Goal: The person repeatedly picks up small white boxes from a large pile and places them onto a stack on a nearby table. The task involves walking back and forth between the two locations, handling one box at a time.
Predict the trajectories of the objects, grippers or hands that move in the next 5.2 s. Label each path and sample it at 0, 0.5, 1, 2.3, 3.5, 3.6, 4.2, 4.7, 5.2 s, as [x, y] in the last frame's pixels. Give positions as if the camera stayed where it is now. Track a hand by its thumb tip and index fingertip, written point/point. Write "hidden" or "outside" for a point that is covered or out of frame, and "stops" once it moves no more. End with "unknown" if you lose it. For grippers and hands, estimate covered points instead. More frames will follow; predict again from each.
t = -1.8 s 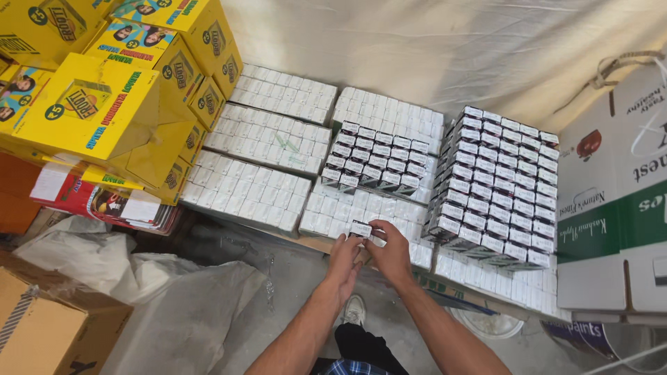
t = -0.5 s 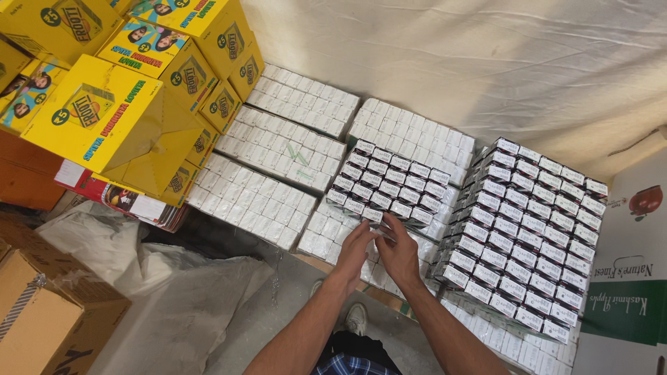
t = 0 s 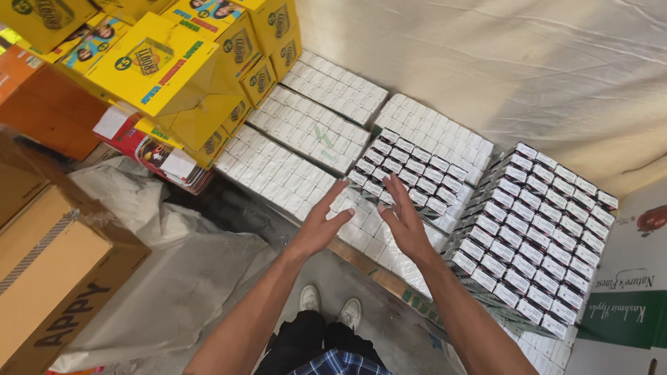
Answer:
left hand: [355, 212]/[348, 180] [175, 277]/[159, 236] outside outside outside outside outside outside outside
right hand: [380, 208]/[393, 173] [244, 224]/[240, 178] outside outside outside outside outside outside outside

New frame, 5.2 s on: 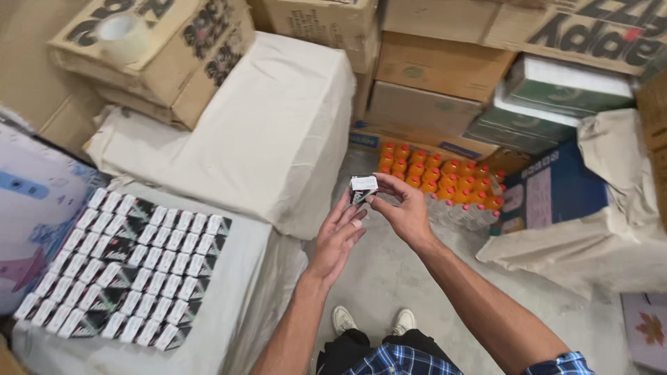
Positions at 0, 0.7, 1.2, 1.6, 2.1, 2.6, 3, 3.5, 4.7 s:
small white-topped black carton: [363, 189] outside outside outside outside outside outside outside outside
left hand: [361, 225]/[347, 191] outside outside outside outside outside outside outside outside
right hand: [369, 201]/[374, 174] outside outside outside outside outside outside outside outside

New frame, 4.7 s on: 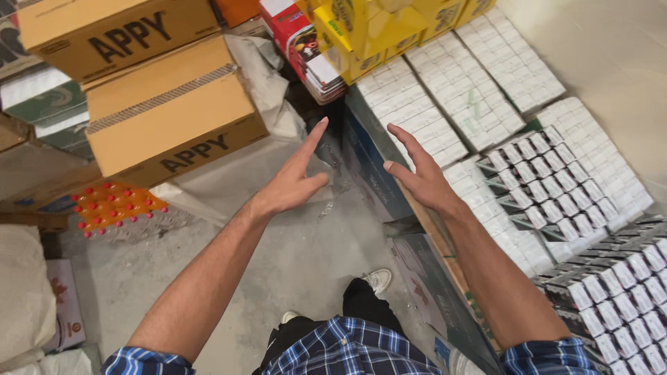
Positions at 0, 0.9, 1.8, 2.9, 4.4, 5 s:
left hand: [321, 182]/[328, 119] outside outside outside outside outside
right hand: [385, 165]/[389, 124] outside outside outside outside outside

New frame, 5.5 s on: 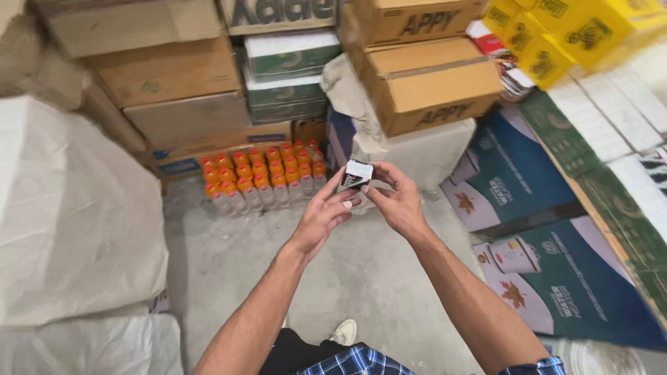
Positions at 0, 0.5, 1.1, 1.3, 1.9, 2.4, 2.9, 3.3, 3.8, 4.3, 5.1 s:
small white-topped black carton: [356, 174] [576, 200] outside outside outside outside outside outside stops
left hand: [350, 206]/[344, 169] [557, 219]/[561, 189] outside outside outside outside outside outside outside outside outside
right hand: [361, 190]/[368, 163] [565, 216]/[589, 201] outside outside outside outside outside outside outside outside outside

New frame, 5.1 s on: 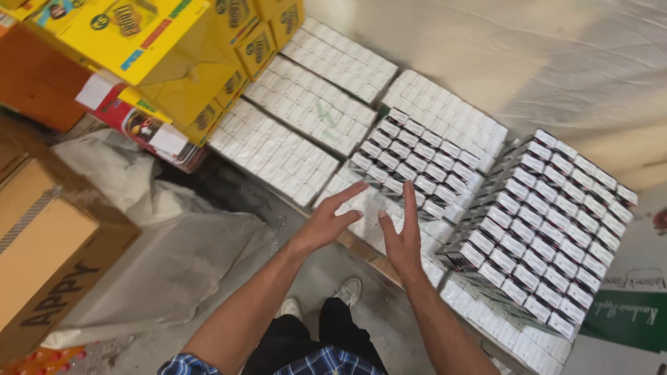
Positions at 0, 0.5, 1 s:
left hand: [362, 212]/[368, 182] [155, 325]/[141, 274] outside
right hand: [382, 212]/[407, 183] [211, 263]/[205, 218] outside

